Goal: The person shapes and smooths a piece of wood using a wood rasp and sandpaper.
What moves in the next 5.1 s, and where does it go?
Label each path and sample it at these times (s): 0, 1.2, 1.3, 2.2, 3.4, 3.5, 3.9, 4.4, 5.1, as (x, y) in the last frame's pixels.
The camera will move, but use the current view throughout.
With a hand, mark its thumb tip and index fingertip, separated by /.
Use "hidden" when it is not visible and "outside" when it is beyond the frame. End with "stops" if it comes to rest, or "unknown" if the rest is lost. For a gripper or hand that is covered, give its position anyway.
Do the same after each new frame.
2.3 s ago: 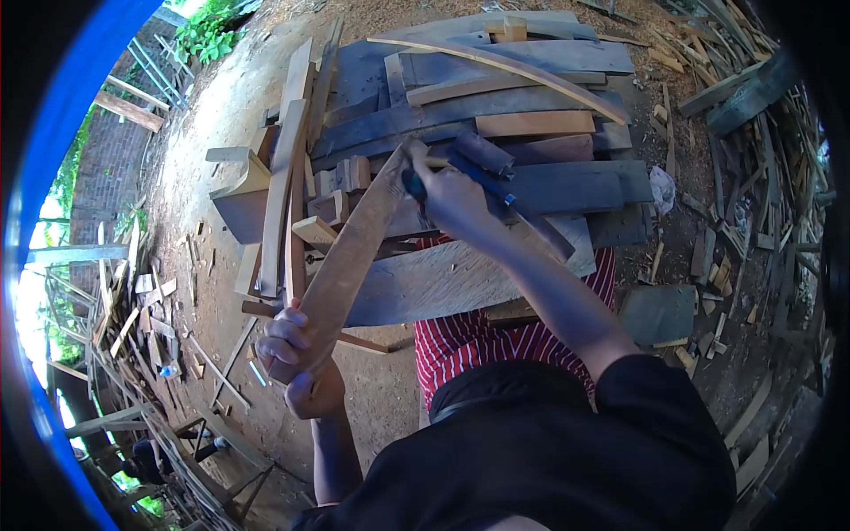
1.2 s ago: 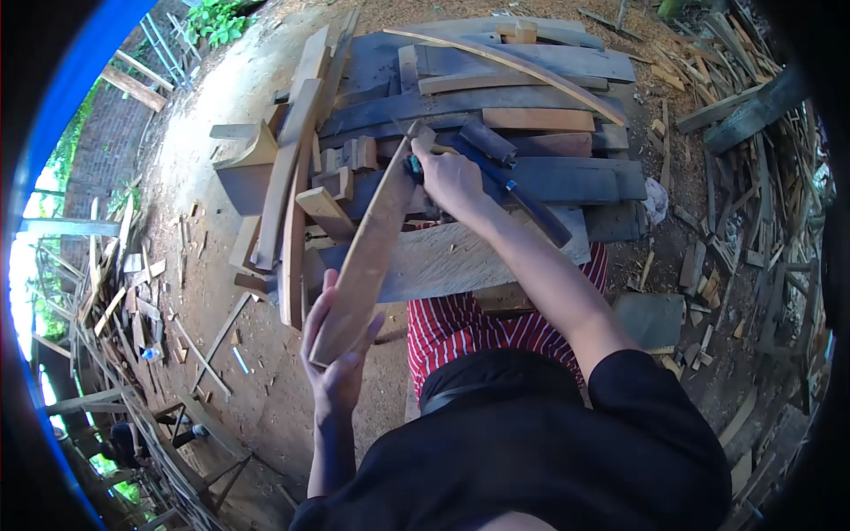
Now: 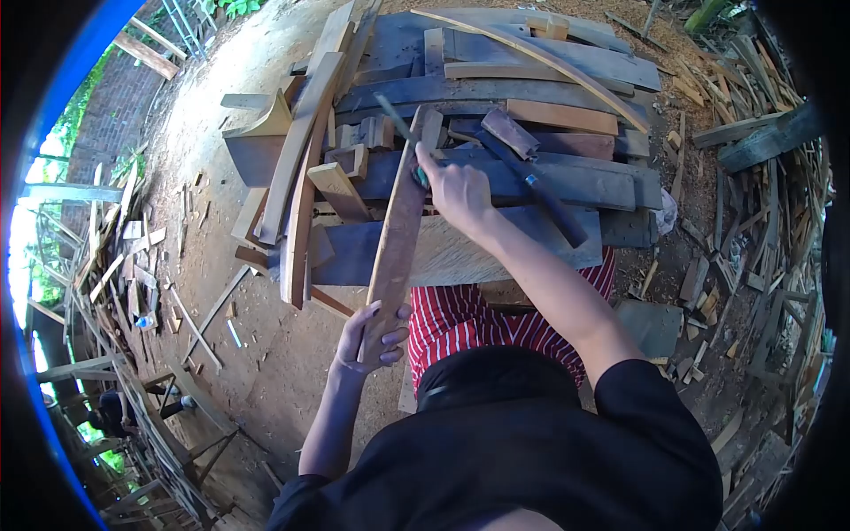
flat brown wooden slat: (398, 239) (404, 227) (404, 227) (404, 226) (417, 229) stops
wood rasp with green handle: (410, 146) (426, 139) (426, 137) (425, 148) (427, 136) (427, 122) (423, 124) (425, 129) (423, 145)
left hand: (372, 303)/(402, 304) (380, 307)/(406, 311) (379, 306)/(405, 311) (382, 309)/(405, 308) (413, 318)/(428, 312) (412, 317)/(429, 311) (409, 318)/(423, 303) (420, 321)/(429, 303) (411, 314)/(431, 310)
right hand: (443, 180)/(423, 145) (445, 160)/(435, 124) (446, 158)/(435, 122) (450, 171)/(437, 136) (437, 157)/(434, 129) (441, 143)/(437, 116) (435, 157)/(438, 120) (433, 151)/(435, 121) (443, 171)/(432, 139)

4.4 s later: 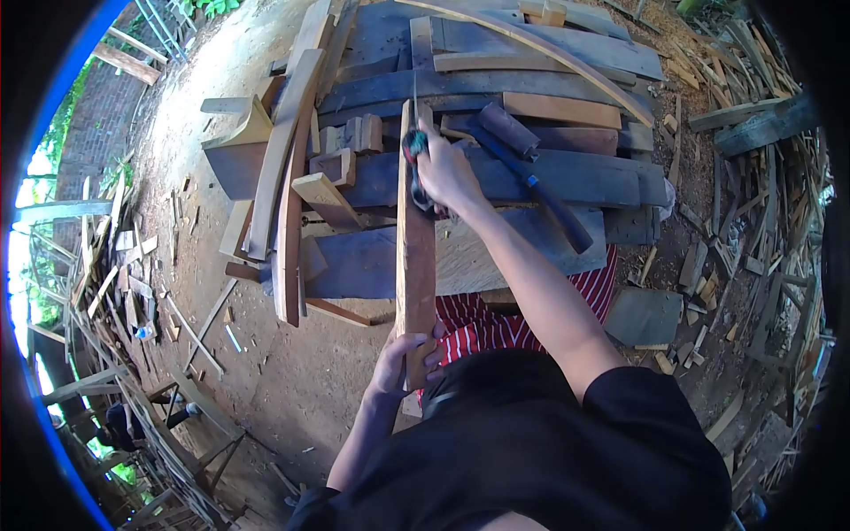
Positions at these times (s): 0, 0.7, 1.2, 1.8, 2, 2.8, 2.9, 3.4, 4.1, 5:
flat brown wooden slat: (417, 242) (415, 245) (416, 246) (412, 241) (413, 241) (419, 241) (418, 243) (422, 243) (417, 243) (393, 252)
wood rasp with green handle: (416, 130) (414, 148) (416, 121) (416, 137) (421, 134) (416, 139) (416, 124) (413, 143) (416, 133) (425, 153)
left hand: (421, 338)/(429, 317) (411, 332)/(431, 324) (414, 334)/(432, 326) (406, 333)/(427, 327) (409, 338)/(425, 315) (419, 335)/(436, 324) (420, 337)/(434, 322) (424, 337)/(438, 321) (421, 333)/(433, 322) (349, 308)/(392, 314)
right hand: (425, 154)/(426, 121) (437, 175)/(423, 140) (432, 144)/(426, 116) (435, 166)/(430, 124) (434, 165)/(433, 123) (435, 162)/(429, 127) (437, 150)/(432, 113) (434, 166)/(426, 129) (435, 160)/(426, 123) (458, 164)/(432, 135)

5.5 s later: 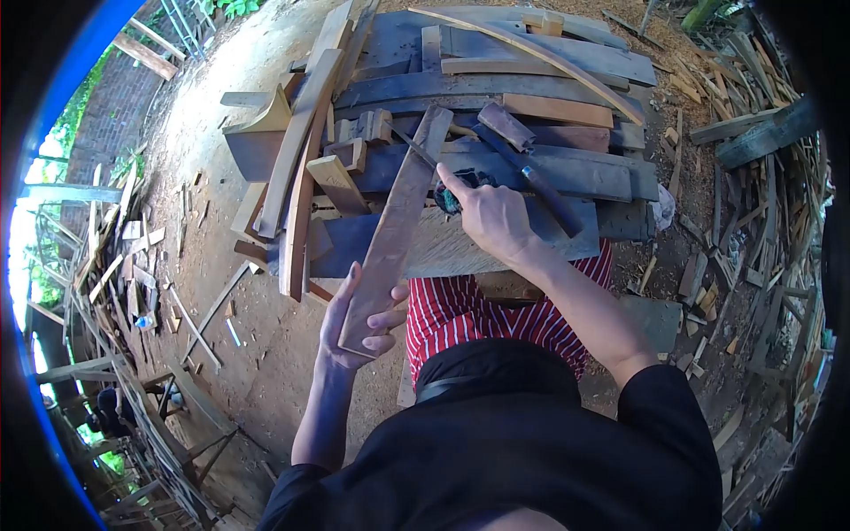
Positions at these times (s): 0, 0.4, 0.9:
wood rasp with green handle: (436, 173) (423, 151) (431, 174)
right hand: (473, 204)/(444, 165) (455, 174)/(431, 140) (471, 203)/(441, 166)

